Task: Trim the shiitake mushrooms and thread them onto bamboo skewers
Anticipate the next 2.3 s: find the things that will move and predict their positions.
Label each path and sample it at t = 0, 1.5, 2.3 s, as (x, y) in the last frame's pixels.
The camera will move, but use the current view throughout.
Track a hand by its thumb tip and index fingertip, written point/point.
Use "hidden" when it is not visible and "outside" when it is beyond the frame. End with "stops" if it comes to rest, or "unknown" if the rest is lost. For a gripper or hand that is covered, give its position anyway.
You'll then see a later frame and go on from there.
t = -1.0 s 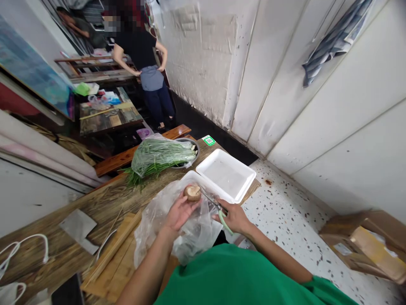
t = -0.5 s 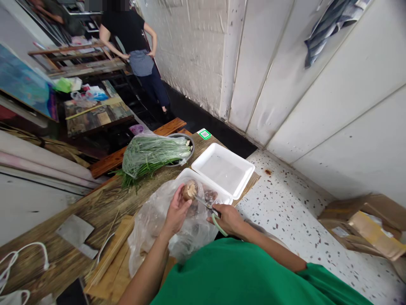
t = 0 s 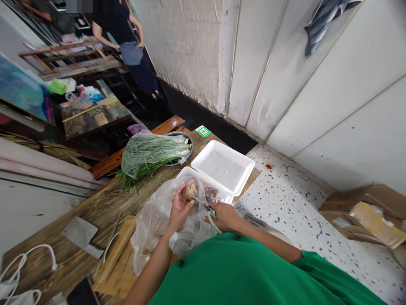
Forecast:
green-handled scissors: (208, 209) (204, 214) (212, 200)
left hand: (194, 201)/(185, 186) (197, 207)/(185, 196) (194, 200)/(190, 185)
right hand: (204, 218)/(210, 211) (200, 221)/(207, 218) (218, 212)/(216, 199)

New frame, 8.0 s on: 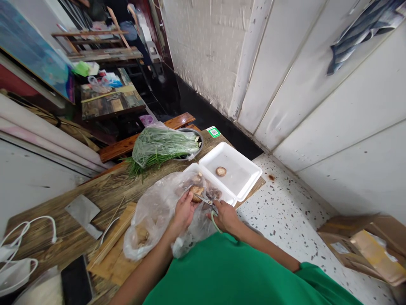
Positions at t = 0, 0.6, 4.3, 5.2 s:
green-handled scissors: (211, 205) (213, 208) (191, 208) (243, 192)
shiitake mushroom: (196, 193) (199, 198) (232, 181) (232, 181)
right hand: (209, 214)/(213, 204) (213, 212)/(216, 210) (190, 216)/(190, 209) (246, 202)/(245, 187)

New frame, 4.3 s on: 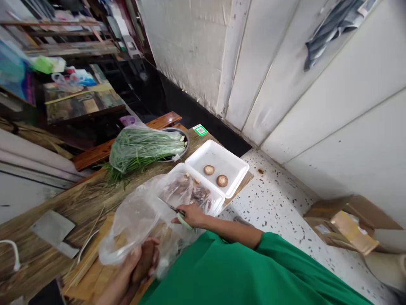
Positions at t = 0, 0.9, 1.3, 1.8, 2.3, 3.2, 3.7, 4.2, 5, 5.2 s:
green-handled scissors: (178, 213) (229, 191) (223, 193) (218, 198) (220, 202) (223, 197) (245, 189) (245, 191) (247, 189) (249, 185)
shiitake mushroom: (222, 180) (222, 180) (222, 180) (222, 180) (222, 180) (222, 180) (222, 180) (222, 180) (226, 173) (227, 166)
shiitake mushroom: hidden (196, 182) (196, 179) (197, 183) (201, 188) (203, 189) (202, 164) (202, 161) stops
right hand: (176, 221)/(176, 213) (232, 200)/(230, 185) (224, 204)/(226, 186) (216, 212)/(222, 194) (222, 209)/(228, 205) (224, 203)/(229, 197) (243, 192)/(244, 192) (244, 196)/(244, 193) (246, 193)/(246, 191) (247, 190)/(251, 186)

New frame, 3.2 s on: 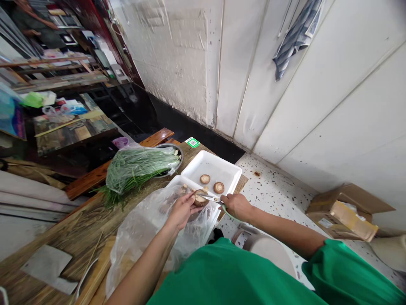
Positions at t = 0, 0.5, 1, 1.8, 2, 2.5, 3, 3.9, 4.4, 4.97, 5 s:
green-handled scissors: (219, 202) (239, 192) (239, 194) (242, 192) (243, 188) (235, 183) (226, 187) (226, 187) (225, 191) (215, 206) (213, 207)
shiitake mushroom: (218, 187) (218, 187) (218, 187) (221, 181) (221, 174) (216, 172) (208, 177) (204, 181) (206, 189) (189, 180) (189, 178)
shiitake mushroom: (200, 198) (198, 175) stops
left hand: (198, 195)/(200, 191) (201, 173)/(201, 169) (202, 167)/(204, 165) (225, 180)/(224, 176) (226, 171)/(223, 169) (217, 166)/(219, 165) (208, 171)/(209, 169) (203, 173)/(205, 172) (209, 177)/(211, 178) (191, 174)/(192, 173) (190, 173)/(191, 171)
right hand: (220, 207)/(224, 201) (237, 195)/(239, 195) (240, 199)/(240, 196) (241, 195)/(241, 194) (241, 193)/(245, 188) (235, 188)/(237, 182) (227, 193)/(230, 187) (228, 193)/(230, 184) (227, 198)/(230, 190) (219, 211)/(221, 206) (217, 214)/(219, 209)

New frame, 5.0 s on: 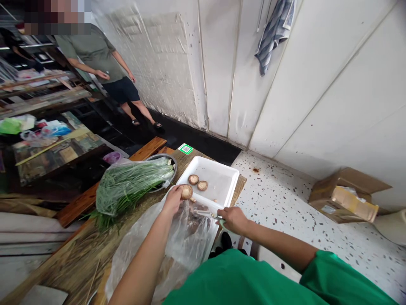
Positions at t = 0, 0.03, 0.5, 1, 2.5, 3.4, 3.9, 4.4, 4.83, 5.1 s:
green-handled scissors: (214, 217) (213, 218) (214, 231) (212, 229) (177, 240) (175, 226) (182, 215) (171, 215) (181, 242) (189, 229)
shiitake mushroom: (185, 191) (185, 189) (220, 186) (217, 188) stops
shiitake mushroom: hidden hidden hidden hidden hidden hidden hidden (157, 266) (141, 251) (153, 234)
translucent plastic bag: (159, 250) (159, 250) (159, 250) (159, 250) (159, 250) (156, 264) (155, 257) (146, 270) (137, 286) (137, 286)
left hand: (186, 186)/(187, 185) (185, 185)/(185, 183) (220, 180)/(221, 179) (224, 199)/(219, 196) outside unknown
right hand: (219, 222)/(221, 216) (217, 226)/(220, 219) (218, 236)/(217, 229) (219, 233)/(216, 228) (178, 250)/(178, 236) (175, 232)/(172, 227) (182, 221)/(178, 217) (174, 222)/(171, 216) (177, 250)/(178, 240) (189, 240)/(190, 224)

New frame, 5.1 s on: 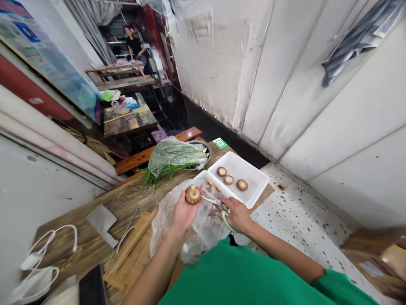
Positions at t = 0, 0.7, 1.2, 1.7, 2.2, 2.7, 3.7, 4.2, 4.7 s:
shiitake mushroom: (193, 195) (199, 191) (200, 195) (202, 199) (203, 199) (200, 204) (235, 167) (240, 162) (239, 163)
left hand: (185, 191)/(194, 187) (191, 188)/(198, 182) (192, 191)/(198, 184) (195, 195)/(201, 189) (197, 193)/(204, 190) (195, 198)/(201, 195) (236, 172)/(235, 166) (242, 167)/(242, 163) (195, 169)/(198, 171)
right hand: (218, 212)/(220, 200) (218, 215)/(220, 204) (217, 216)/(221, 203) (219, 216)/(224, 211) (222, 215)/(225, 205) (221, 220)/(225, 214) unknown

